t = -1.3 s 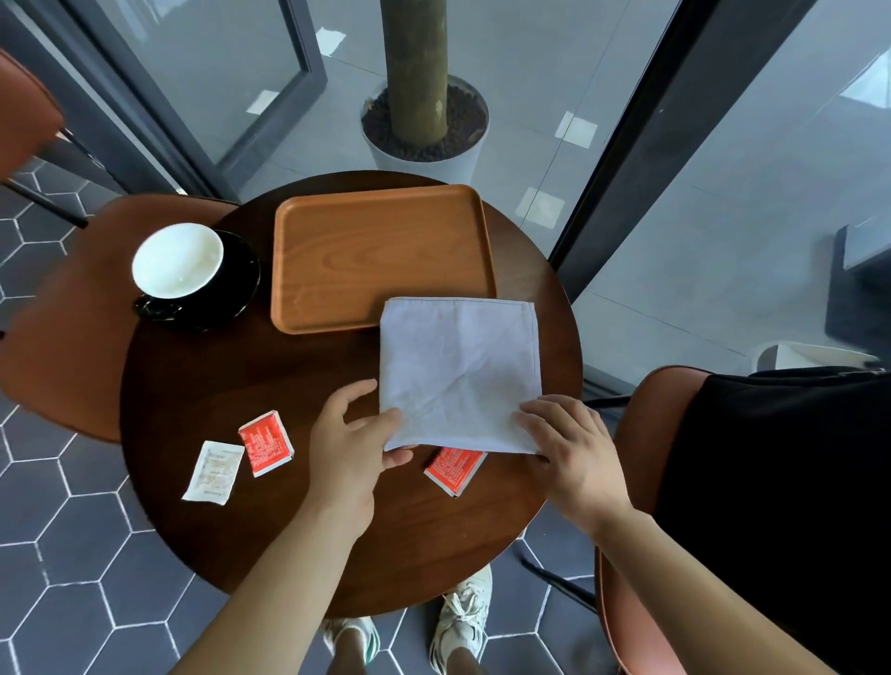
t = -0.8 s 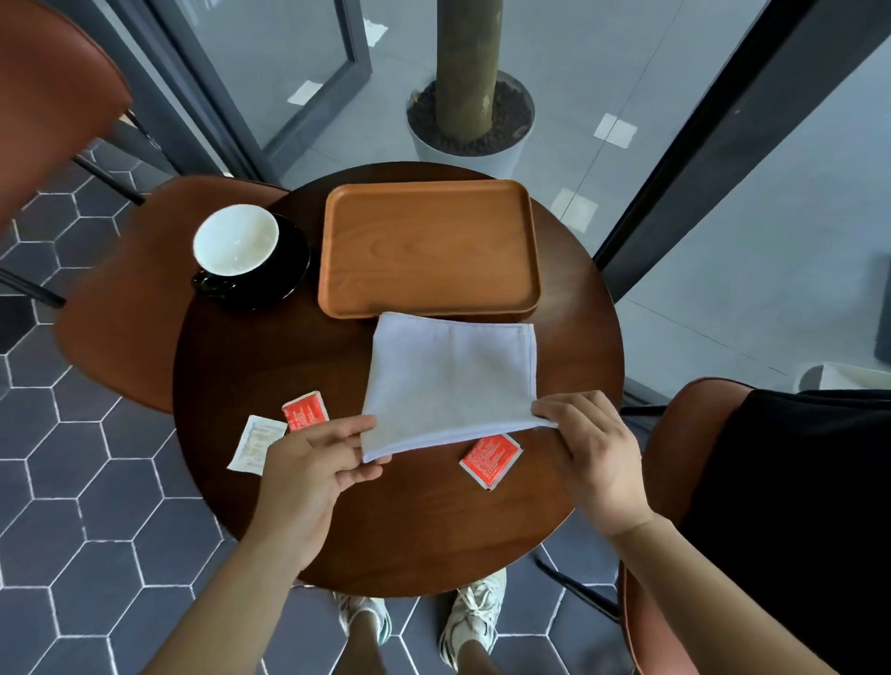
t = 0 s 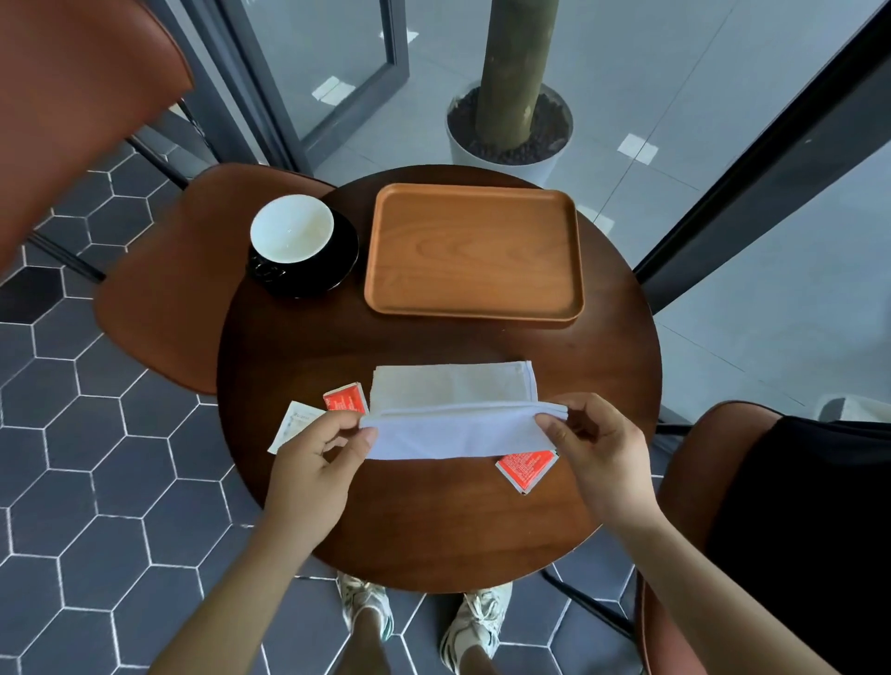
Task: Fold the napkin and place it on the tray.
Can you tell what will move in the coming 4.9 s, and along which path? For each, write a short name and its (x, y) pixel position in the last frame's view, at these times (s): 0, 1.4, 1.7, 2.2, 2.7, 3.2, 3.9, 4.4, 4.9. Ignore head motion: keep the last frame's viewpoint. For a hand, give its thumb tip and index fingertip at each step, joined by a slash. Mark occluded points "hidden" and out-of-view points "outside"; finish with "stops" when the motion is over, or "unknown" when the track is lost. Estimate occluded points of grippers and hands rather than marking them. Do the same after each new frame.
left hand: (370, 430)/(373, 426) (414, 403)/(411, 358) (437, 410)/(418, 361) (440, 411)/(419, 359) (439, 409)/(419, 360) (374, 445)/(365, 433) (383, 428)/(378, 438) (385, 430)/(372, 432) (389, 431)/(384, 428)
right hand: (545, 417)/(549, 406) (501, 360)/(506, 327) (461, 410)/(467, 365) (464, 407)/(481, 357) (482, 408)/(506, 356) (480, 399)/(493, 350) (426, 397)/(445, 355) (434, 442)/(447, 391) (427, 399)/(443, 351)

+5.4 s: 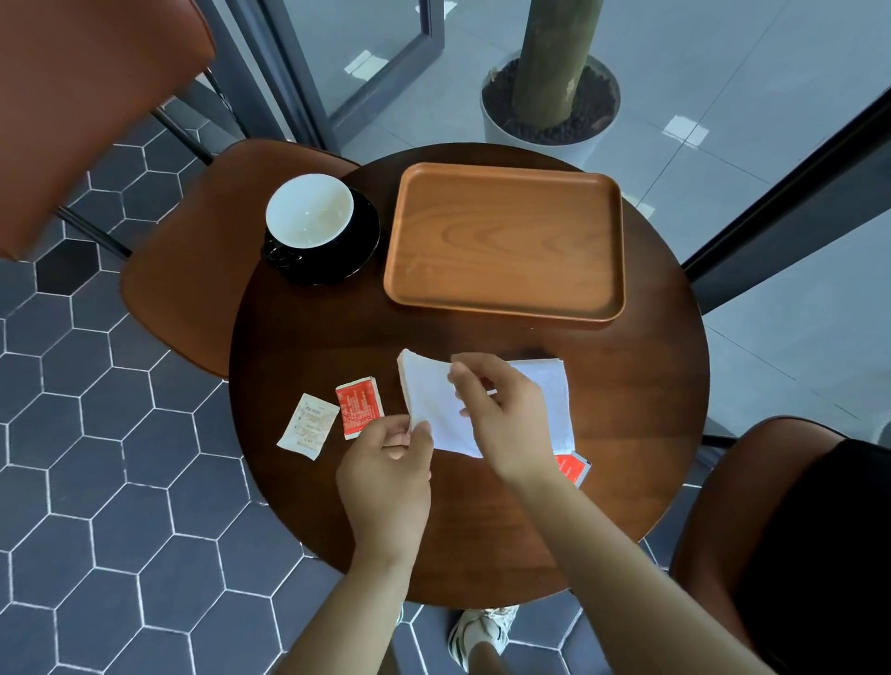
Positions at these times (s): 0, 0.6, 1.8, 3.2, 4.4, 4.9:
white cloth napkin: (473, 405) (523, 406) (550, 405) (540, 407) (530, 331) (480, 310)
left hand: (422, 418)/(420, 419) (523, 418)/(514, 409) (563, 424)/(529, 363) (527, 427)/(515, 379) (503, 371)/(480, 339) (462, 342)/(448, 316)
right hand: (459, 368)/(449, 363) (494, 354)/(519, 365) (576, 379)/(585, 358) (565, 393)/(561, 348) (570, 346)/(576, 345) (510, 327)/(514, 320)

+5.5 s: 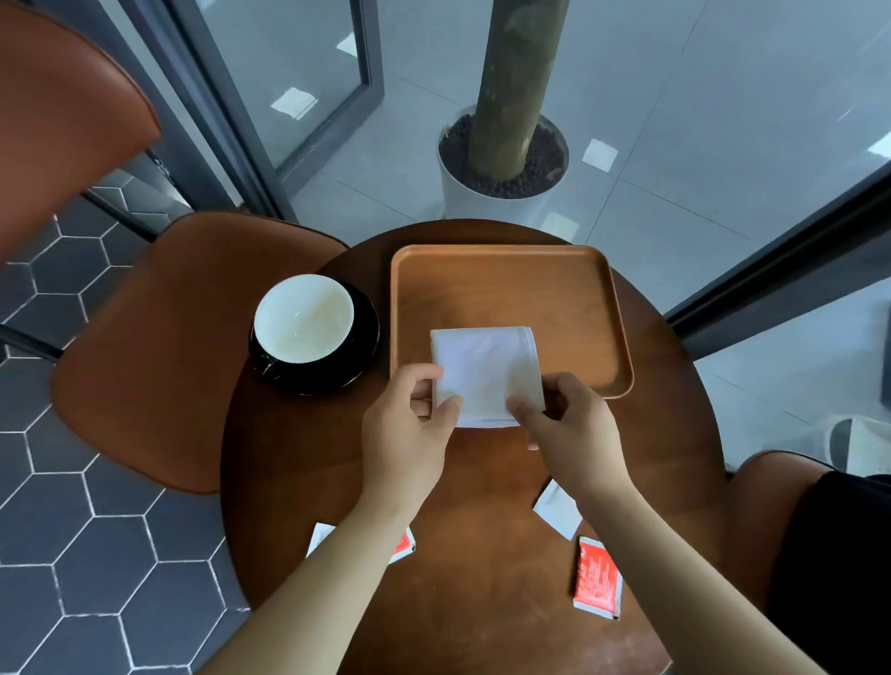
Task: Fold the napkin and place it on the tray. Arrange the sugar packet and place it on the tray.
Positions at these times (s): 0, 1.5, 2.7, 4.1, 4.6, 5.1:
white cloth napkin: (486, 374) (453, 302) (447, 278) (446, 285) stops
brown and white sugar packet: (320, 537) hidden hidden (378, 540) (432, 556) (439, 545)
brown and white sugar packet: (560, 508) (560, 508) (560, 508) (566, 497) (503, 492) (489, 484)
red sugar packet: (402, 544) (402, 544) (402, 544) (399, 524) (454, 530) (443, 526)
red sugar packet: (597, 578) (597, 578) (597, 578) (585, 566) (528, 558) (498, 573)
left hand: (456, 399)/(445, 373) (416, 359)/(422, 343) (442, 329)/(430, 301) (405, 559)/(380, 493) (441, 569)/(413, 503) (440, 568)/(403, 506)
right hand: (517, 397)/(526, 393) (489, 339)/(488, 331) (475, 313)/(475, 301) (558, 576)/(583, 494) (518, 562)/(534, 487) (502, 553)/(529, 495)

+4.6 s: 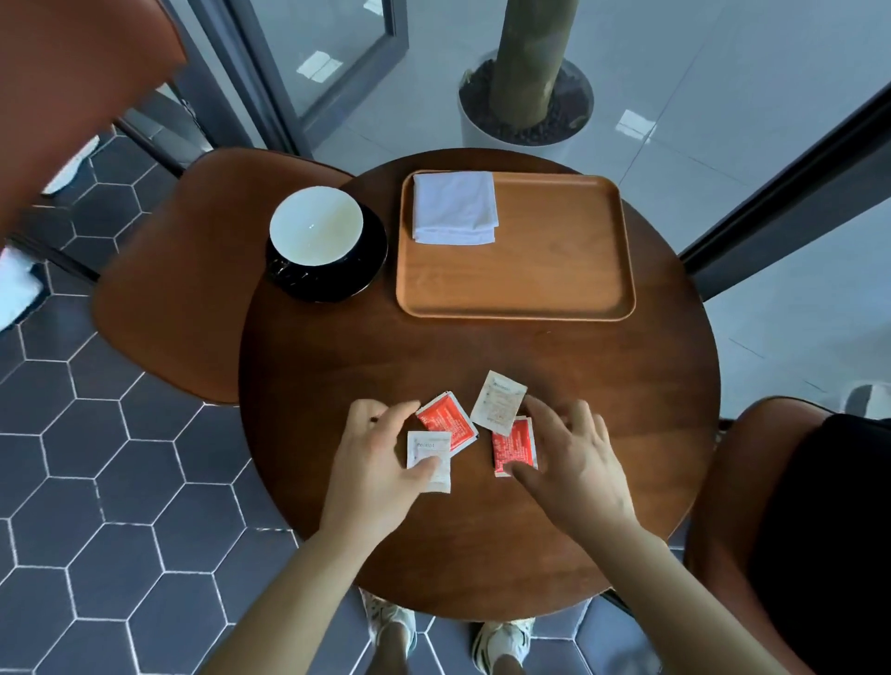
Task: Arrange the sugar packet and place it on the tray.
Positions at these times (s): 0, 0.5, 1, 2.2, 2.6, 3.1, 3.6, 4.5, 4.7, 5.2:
brown and white sugar packet: (429, 459) (435, 451) (409, 446) (384, 400) (384, 400) (377, 401) stops
brown and white sugar packet: (498, 402) (485, 393) (468, 395) (498, 395) (443, 392) (417, 410) (394, 406) (376, 394) (374, 391) (371, 389)
red sugar packet: (514, 445) (485, 445) (476, 440) stops
left hand: (435, 462)/(412, 405) (434, 462)/(403, 407) (396, 442)/(387, 432) (375, 439)/(373, 429) (376, 445)/(376, 411) (366, 438)/(367, 406) (353, 446)/(351, 413) (365, 441)/(359, 401) (369, 431)/(359, 396) (362, 435)/(355, 395)
right hand: (508, 464)/(528, 398) (493, 452)/(523, 406) (454, 421)/(457, 380) (505, 393)/(516, 375) (439, 399)/(444, 394) (427, 421)/(438, 389) (406, 403)/(382, 371) (390, 399)/(395, 372) (383, 392)/(394, 368) (384, 390)/(386, 362)

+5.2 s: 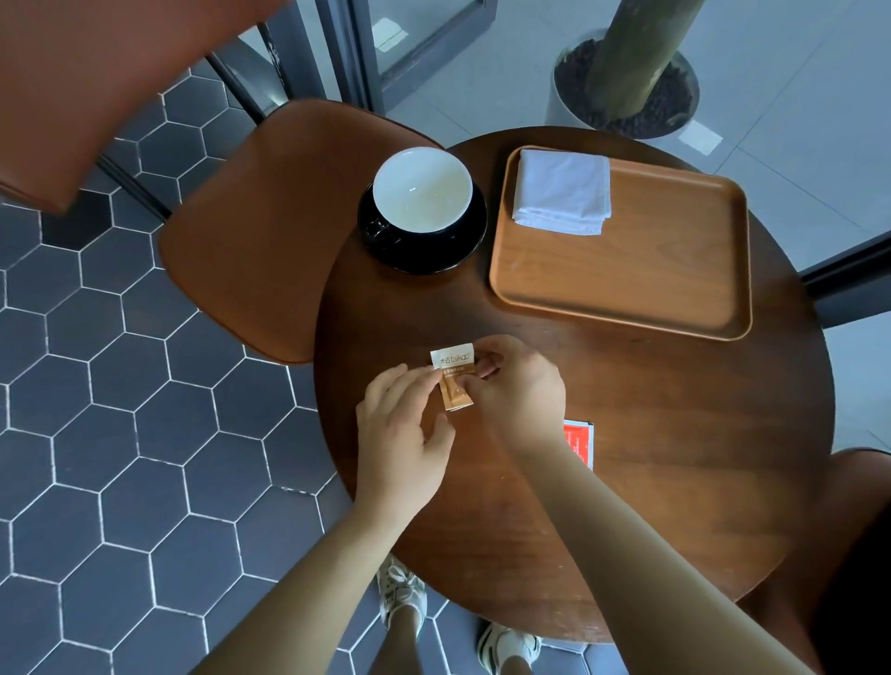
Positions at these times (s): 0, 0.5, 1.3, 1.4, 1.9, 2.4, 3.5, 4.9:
brown and white sugar packet: (455, 385) (509, 352) (550, 271) (545, 271) (528, 273) (527, 274) hidden hidden
brown and white sugar packet: (455, 373) (510, 345) (552, 264) (547, 264) (529, 269) stops
red sugar packet: (578, 444) (578, 444) (578, 444) (578, 444) (578, 444) (578, 444) (578, 444) (620, 423)
left hand: (438, 419)/(436, 376) (453, 379)/(438, 345) (463, 355)/(435, 316) (463, 356)/(435, 316) (463, 355)/(435, 317) (463, 356)/(435, 316) (504, 380)/(490, 341) (533, 428)/(524, 391)
right hand: (468, 376)/(473, 347) (518, 354)/(522, 329) (546, 275)/(561, 256) (540, 274)/(555, 256) (535, 270)/(538, 256) (548, 273)/(553, 257) (584, 415)/(590, 388) (637, 436)/(645, 409)

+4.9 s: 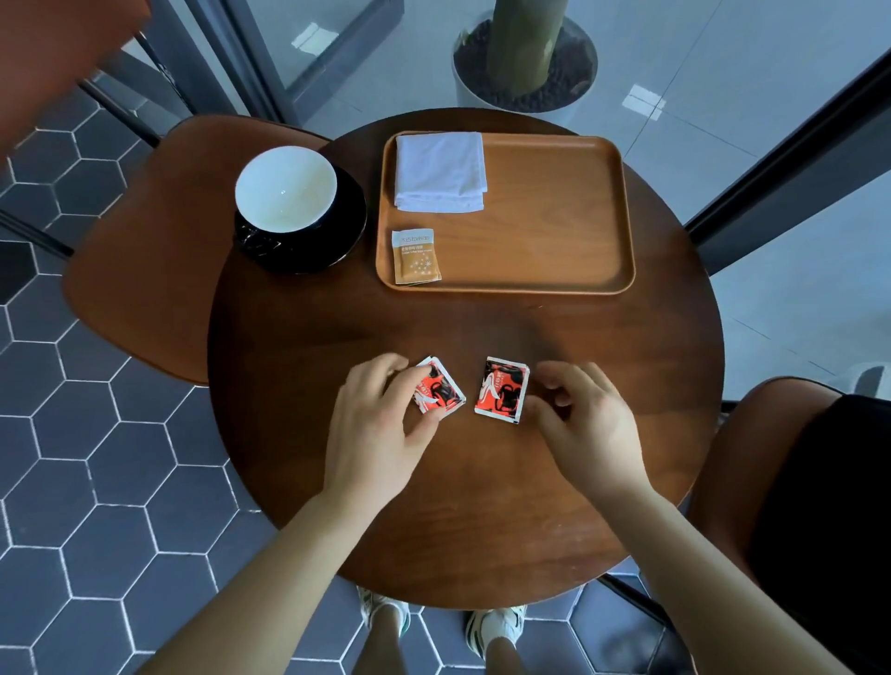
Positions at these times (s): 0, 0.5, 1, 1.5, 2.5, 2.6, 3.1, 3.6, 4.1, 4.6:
red sugar packet: (437, 388) (449, 390) (443, 388) (445, 387) (463, 357) (473, 337) (469, 247) (462, 256) (460, 255) (451, 260)
red sugar packet: (503, 390) (516, 395) (452, 390) (450, 389) (464, 357) (474, 337) (470, 247) (463, 255) (461, 254) (452, 259)
left hand: (432, 408)/(419, 373) (451, 417)/(443, 361) (415, 406)/(398, 366) (428, 412)/(408, 371) (410, 400)/(398, 363) (397, 382)/(392, 348) (411, 290)/(410, 271) (415, 267)/(408, 244) (430, 268)/(428, 232) (421, 264)/(425, 232)
right hand: (532, 400)/(538, 373) (530, 408)/(525, 374) (476, 382)/(472, 348) (461, 386)/(464, 368) (470, 347)/(482, 346) (478, 330)/(489, 326) (474, 240)/(485, 236) (474, 238)/(489, 233) (472, 255)/(469, 222) (458, 255)/(456, 231)

